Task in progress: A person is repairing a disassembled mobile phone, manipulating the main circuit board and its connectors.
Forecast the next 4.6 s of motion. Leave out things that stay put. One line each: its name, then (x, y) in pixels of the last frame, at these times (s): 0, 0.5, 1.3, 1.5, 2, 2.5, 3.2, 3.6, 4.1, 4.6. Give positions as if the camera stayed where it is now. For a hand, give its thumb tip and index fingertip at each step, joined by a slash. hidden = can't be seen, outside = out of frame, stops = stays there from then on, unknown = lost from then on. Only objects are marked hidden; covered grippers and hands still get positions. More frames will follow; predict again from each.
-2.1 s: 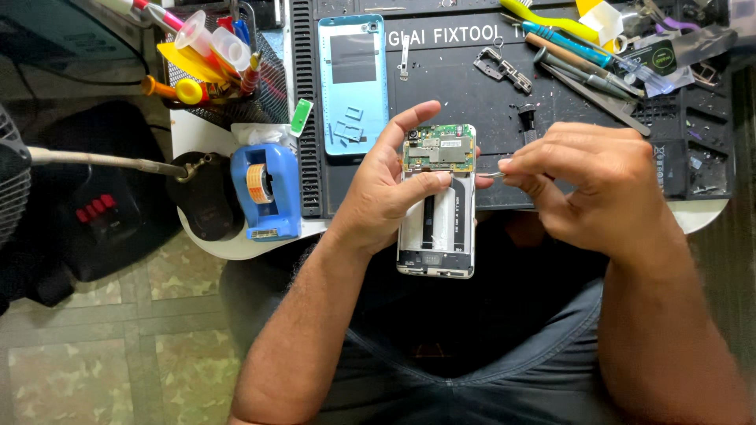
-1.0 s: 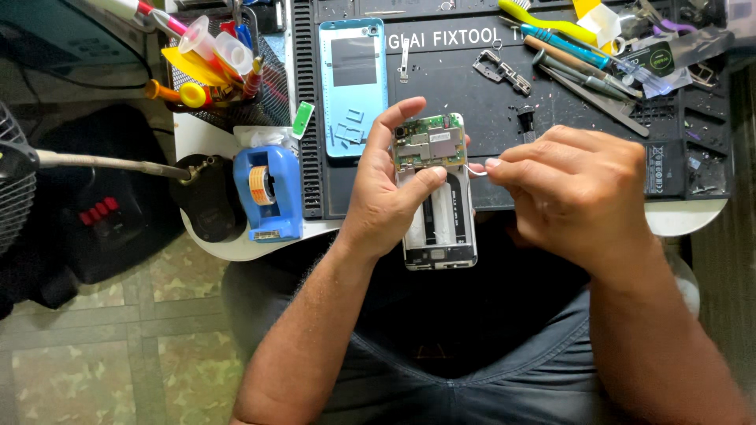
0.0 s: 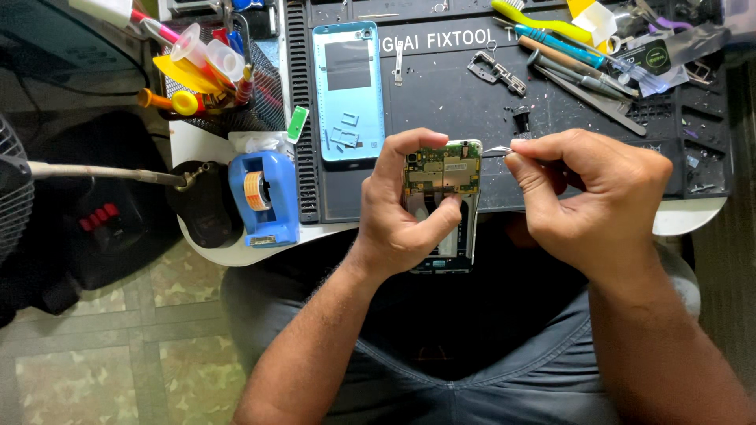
disassembled phone with green circuit board: (442, 207) (444, 208) (448, 212) (452, 214) (452, 217) (455, 218) (457, 215) stops
curved-tip metal tweezers: (504, 150) (506, 151) (511, 147) (513, 155) (501, 176) hidden hidden hidden hidden hidden
left hand: (452, 201)/(441, 147) (451, 207)/(444, 153) (454, 210)/(452, 160) (455, 215)/(460, 167) (470, 232)/(474, 179) (464, 234)/(476, 185) (465, 228)/(477, 181) stops
right hand: (513, 151)/(515, 149) (512, 151)/(517, 149) (521, 147)/(524, 148) (520, 154)/(526, 154) (507, 176)/(514, 178) (489, 188)/(512, 197) (490, 185)/(517, 193) (490, 181)/(517, 192) (490, 179)/(516, 191) (489, 175)/(512, 186)

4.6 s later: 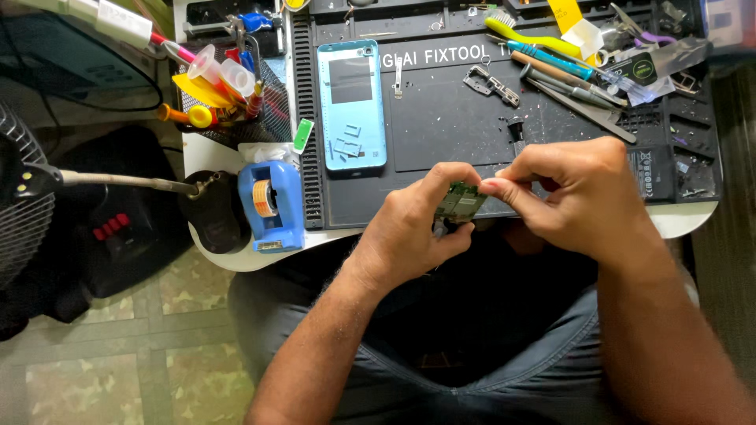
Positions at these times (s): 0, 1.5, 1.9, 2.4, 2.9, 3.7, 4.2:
disassembled phone with green circuit board: (454, 216) (449, 216) (448, 215) (450, 215) (449, 215) (430, 236) (448, 244)
curved-tip metal tweezers: hidden (497, 180) (495, 181) (494, 179) (493, 178) (560, 111) (575, 127)
left hand: (465, 229)/(470, 184) (470, 230)/(457, 177) (467, 228)/(456, 180) (469, 228)/(457, 178) (469, 227)/(454, 177) (451, 212)/(438, 151) (470, 223)/(457, 163)
right hand: (485, 181)/(507, 192) (477, 188)/(508, 190) (478, 186)/(504, 191) (479, 182)/(505, 192) (476, 184)/(502, 188) (552, 123)/(560, 99) (509, 150)/(508, 137)

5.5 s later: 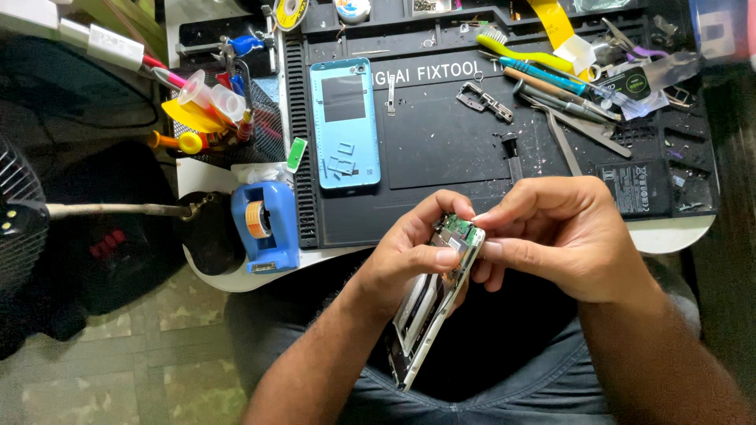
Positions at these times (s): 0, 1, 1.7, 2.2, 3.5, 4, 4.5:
disassembled phone with green circuit board: (433, 297) (426, 232) (440, 238) (442, 238) (450, 267) (453, 264) (455, 263)
left hand: (455, 256)/(472, 219) (430, 221)/(406, 171) (441, 222)/(420, 166) (437, 212)/(425, 167) (455, 244)/(455, 180) (459, 244)/(452, 178) (462, 247)/(449, 173)
right hand: (483, 254)/(478, 231) (470, 212)/(473, 173) (551, 135)/(549, 115) (523, 148)/(522, 132) (487, 197)/(476, 187) (479, 210)/(465, 183) (481, 211)/(468, 184)

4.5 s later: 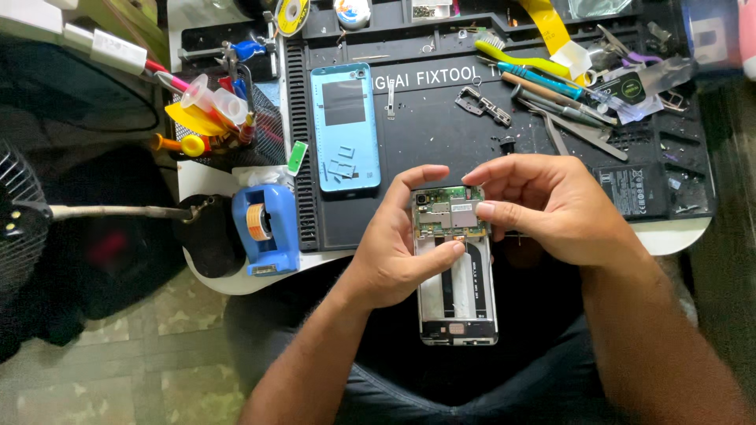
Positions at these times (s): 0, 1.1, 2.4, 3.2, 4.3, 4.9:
disassembled phone with green circuit board: (455, 264) (445, 224) (448, 229) (448, 232) (451, 239) (447, 240)
left hand: (461, 248)/(449, 175) (454, 229)/(432, 183) (456, 232)/(432, 221) (457, 230)/(434, 225) (464, 245)/(453, 204) (467, 257)/(450, 196)
right hand: (480, 213)/(467, 187) (481, 193)/(488, 169) (481, 201)/(493, 192) (482, 203)/(495, 198) (482, 203)/(494, 214) (472, 204)/(481, 206)

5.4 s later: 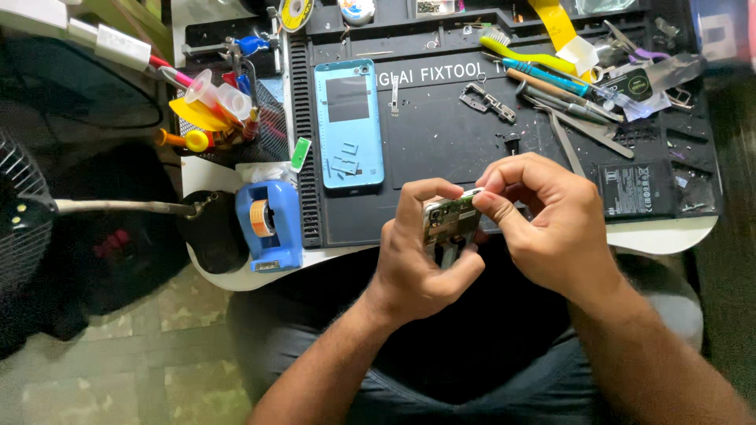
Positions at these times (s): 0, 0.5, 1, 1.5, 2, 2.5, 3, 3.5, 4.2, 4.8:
disassembled phone with green circuit board: (451, 238) (452, 239) (449, 237) (448, 245) (447, 261) (447, 266) (446, 263) (440, 247) (438, 242) (433, 240)
left hand: (470, 251)/(455, 196) (472, 253)/(456, 194) (474, 249)/(454, 192) (470, 261)/(452, 189) (448, 236)/(444, 183) (456, 241)/(447, 181) (449, 241)/(443, 180) (449, 236)/(431, 176) (452, 232)/(434, 177) (439, 228)/(421, 171)
right hand: (483, 196)/(488, 201) (481, 193)/(482, 194) (474, 193)/(484, 191) (474, 211)/(486, 181) (494, 220)/(479, 180) (492, 225)/(477, 181) (484, 235)/(470, 181) (481, 228)/(475, 174) (470, 221)/(475, 179) (471, 225)/(475, 178)

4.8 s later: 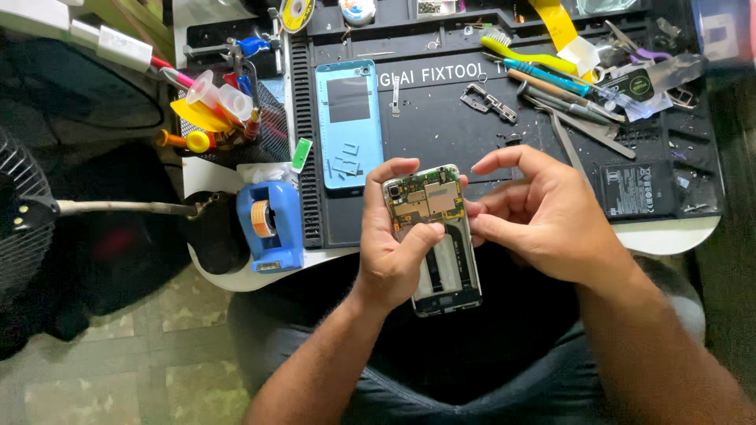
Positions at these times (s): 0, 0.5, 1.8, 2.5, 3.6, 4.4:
curved-tip metal tweezers: (569, 145) (569, 145) (561, 119) (486, 222) (515, 212) (472, 217)
straight metal tweezers: (592, 129) (584, 125) (578, 139) stops
left hand: (438, 227)/(419, 171) (441, 230)/(427, 173) (447, 234)/(437, 170) (441, 231)/(430, 171) (431, 220)/(412, 171) (432, 226)/(419, 174)
right hand: (470, 224)/(474, 178) (572, 127)/(579, 112) (564, 123)/(555, 106) (498, 220)/(487, 219) (480, 212)/(461, 215) (486, 217)/(473, 216)

